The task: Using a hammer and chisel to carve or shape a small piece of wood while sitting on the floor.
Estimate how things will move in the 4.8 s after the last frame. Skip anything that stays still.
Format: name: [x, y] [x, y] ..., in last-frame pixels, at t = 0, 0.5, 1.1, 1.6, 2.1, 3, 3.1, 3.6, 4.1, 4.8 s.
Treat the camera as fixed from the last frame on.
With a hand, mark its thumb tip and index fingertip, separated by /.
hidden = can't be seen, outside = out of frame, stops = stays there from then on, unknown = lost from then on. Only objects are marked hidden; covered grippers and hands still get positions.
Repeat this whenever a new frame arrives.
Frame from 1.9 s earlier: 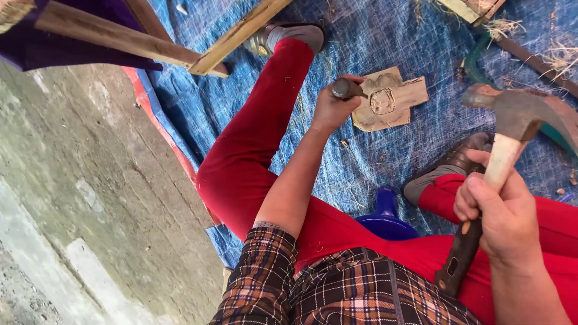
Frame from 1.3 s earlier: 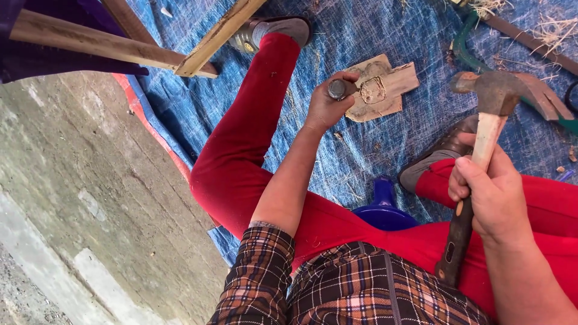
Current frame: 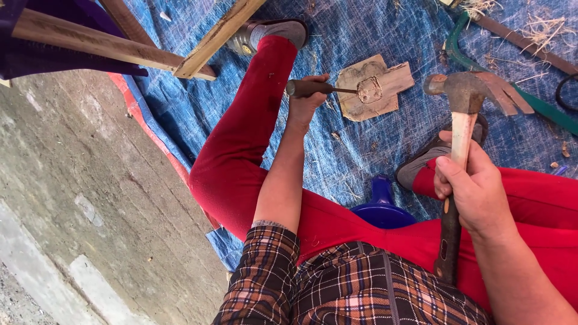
claw hammer with black grip: [460, 152] [457, 149] [418, 159] [454, 148] [423, 142] [426, 113] [425, 114] [425, 115] [421, 113] [379, 122]
dark-handled chisel: [321, 88] [330, 91] [355, 90] [359, 88] [358, 85] [342, 82] [344, 82] [344, 84] [342, 83] [349, 92]
left hand: [323, 99]/[322, 79] [337, 102]/[338, 82] [363, 99]/[358, 74] [366, 98]/[359, 75] [365, 94]/[359, 71] [356, 94]/[354, 76] [357, 94]/[355, 75] [358, 94]/[354, 77] [360, 93]/[352, 79] [375, 103]/[373, 94]
right hand: [443, 163]/[441, 135] [440, 161]/[439, 134] [406, 185]/[414, 176] [438, 160]/[424, 129] [417, 160]/[413, 132] [424, 120]/[410, 120] [422, 120]/[409, 119] [423, 122]/[409, 120] [420, 125]/[406, 122] [384, 125]/[390, 139]

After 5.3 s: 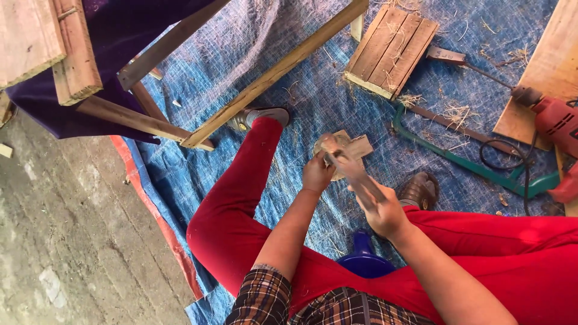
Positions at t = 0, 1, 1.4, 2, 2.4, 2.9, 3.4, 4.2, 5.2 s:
claw hammer with black grip: [358, 181] [350, 178] [348, 177] [358, 179] [358, 176] [369, 174] [380, 180] [369, 180] [399, 168]
dark-handled chisel: [325, 159] [321, 159] [347, 187] [459, 315] outside [403, 229] [335, 149] [332, 154] [315, 150]
left hand: [334, 165]/[328, 156] [333, 164]/[324, 161] [329, 178]/[318, 179] outside outside [325, 172]/[319, 144] [341, 157]/[337, 139] [340, 162]/[333, 143] [324, 154]/[321, 143]
right hand: [358, 185]/[344, 179] [353, 188]/[350, 191] [351, 188]/[349, 191] [358, 188]/[351, 183] [357, 182]/[354, 179] [373, 182]/[363, 193] [381, 188]/[360, 194] [366, 188]/[359, 195] [397, 174]/[379, 178]

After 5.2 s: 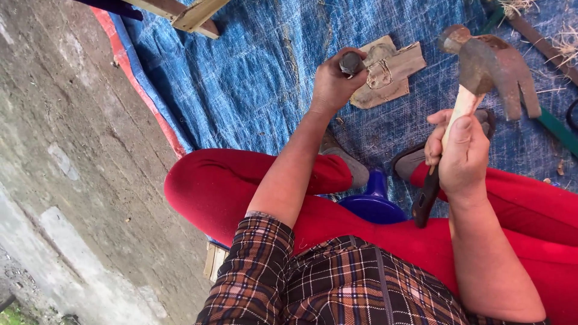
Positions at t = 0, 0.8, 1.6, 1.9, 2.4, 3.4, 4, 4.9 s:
claw hammer with black grip: [464, 108] [450, 110] [472, 134] [397, 117] [488, 115] [402, 140] stops
dark-handled chisel: [353, 66] [357, 68] [370, 75] [367, 74] [337, 53] [344, 112] [332, 90] [323, 63]
small carved wooden piece: [384, 73] [384, 73] [384, 73] [384, 73] [384, 73] [377, 80] [380, 77] [374, 83]
left hand: [363, 74]/[364, 58] [371, 77]/[365, 58] [380, 84]/[374, 66] [376, 88]/[371, 62] [350, 50]/[340, 44] [343, 89]/[339, 96] [331, 74]/[332, 76] [324, 46]/[324, 49]
right hand: [467, 117]/[435, 117] [456, 118]/[427, 116] [486, 159]/[437, 134] [400, 128]/[390, 131] [527, 96]/[473, 102] [406, 77]/[425, 55] [418, 78]/[435, 53] [392, 91]/[411, 62]

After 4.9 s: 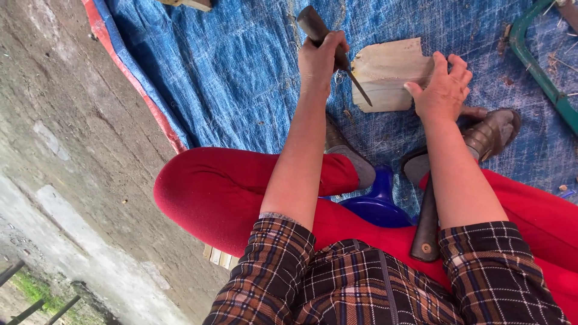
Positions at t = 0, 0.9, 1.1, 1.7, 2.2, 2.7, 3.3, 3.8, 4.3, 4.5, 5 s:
claw hammer with black grip: [431, 199] [431, 199] [431, 199] [431, 199] [431, 199] [438, 202] [469, 205] hidden outside outside hidden
dark-handled chisel: [336, 56] [333, 64] [318, 57] [341, 53] [365, 45] [375, 49] [364, 70] [368, 62] [370, 60] stops
small carved wooden piece: [392, 76] [383, 53] [398, 55] [405, 65] [399, 62] [405, 74] stops
left hand: [340, 36]/[338, 38] [340, 46]/[333, 43] [322, 36]/[319, 33] [346, 37]/[343, 36] [380, 45]/[374, 39] [391, 55]/[385, 38] [376, 80]/[376, 59] [377, 75]/[381, 51] stops
right hand: [411, 86]/[437, 54] [427, 63]/[432, 48] [426, 75]/[429, 72] [433, 98]/[445, 69] [433, 88]/[437, 52] [421, 138]/[443, 107] [438, 149]/[465, 126] [499, 204]/[506, 157] [466, 183]/[468, 155] [467, 181]/[468, 160] [451, 186]/[464, 146]

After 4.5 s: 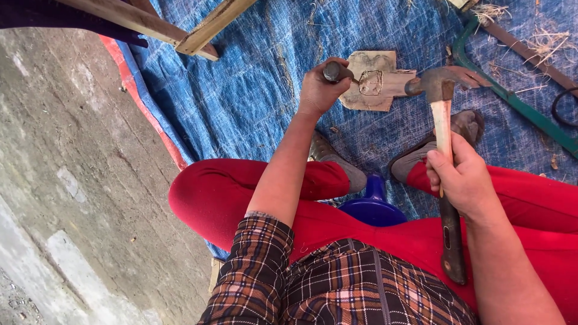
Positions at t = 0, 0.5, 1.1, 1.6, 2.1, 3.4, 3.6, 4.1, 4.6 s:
claw hammer with black grip: [444, 149] [413, 137] [382, 133] [385, 139] [407, 132] [396, 135] [386, 136] [411, 123] [386, 127]
dark-handled chisel: [340, 73] [341, 73] [351, 78] [361, 80] [349, 76] [354, 84] stops
left hand: [346, 83]/[347, 64] [350, 86]/[350, 66] [358, 90]/[357, 73] [364, 93]/[362, 68] [358, 87]/[357, 69] [360, 93]/[358, 76] [360, 94]/[356, 71] [362, 91]/[357, 73] [364, 89]/[357, 74]
right hand: [432, 156]/[431, 140] [410, 151]/[414, 118] [400, 144]/[396, 114] [397, 151]/[396, 138] [407, 153]/[406, 140] [402, 153]/[399, 139] [388, 150]/[387, 139] [411, 141]/[406, 133] [381, 147]/[393, 141]

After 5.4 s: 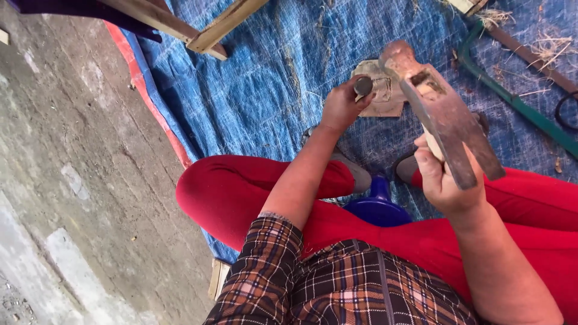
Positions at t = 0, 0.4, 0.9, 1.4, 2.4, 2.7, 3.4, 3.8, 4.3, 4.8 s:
claw hammer with black grip: [439, 134] [443, 134] [446, 135] [393, 123] [464, 132] [481, 167] [397, 129] [436, 126] [442, 157] [424, 148]
left hand: [370, 96]/[367, 78] [370, 93]/[368, 75] [371, 93]/[370, 75] [373, 90]/[365, 79] [369, 93]/[363, 77] [369, 93]/[364, 80] [372, 97]/[362, 85] [367, 98]/[362, 89] [368, 97]/[362, 89] [372, 94]/[357, 98]
right hand: [425, 151]/[424, 139] [427, 151]/[427, 139] [430, 150]/[430, 133] [389, 137]/[402, 135] [441, 151]/[437, 145] [440, 174]/[430, 172] [388, 145]/[406, 145] [424, 146]/[422, 128] [418, 157]/[414, 163] [408, 163]/[411, 153]

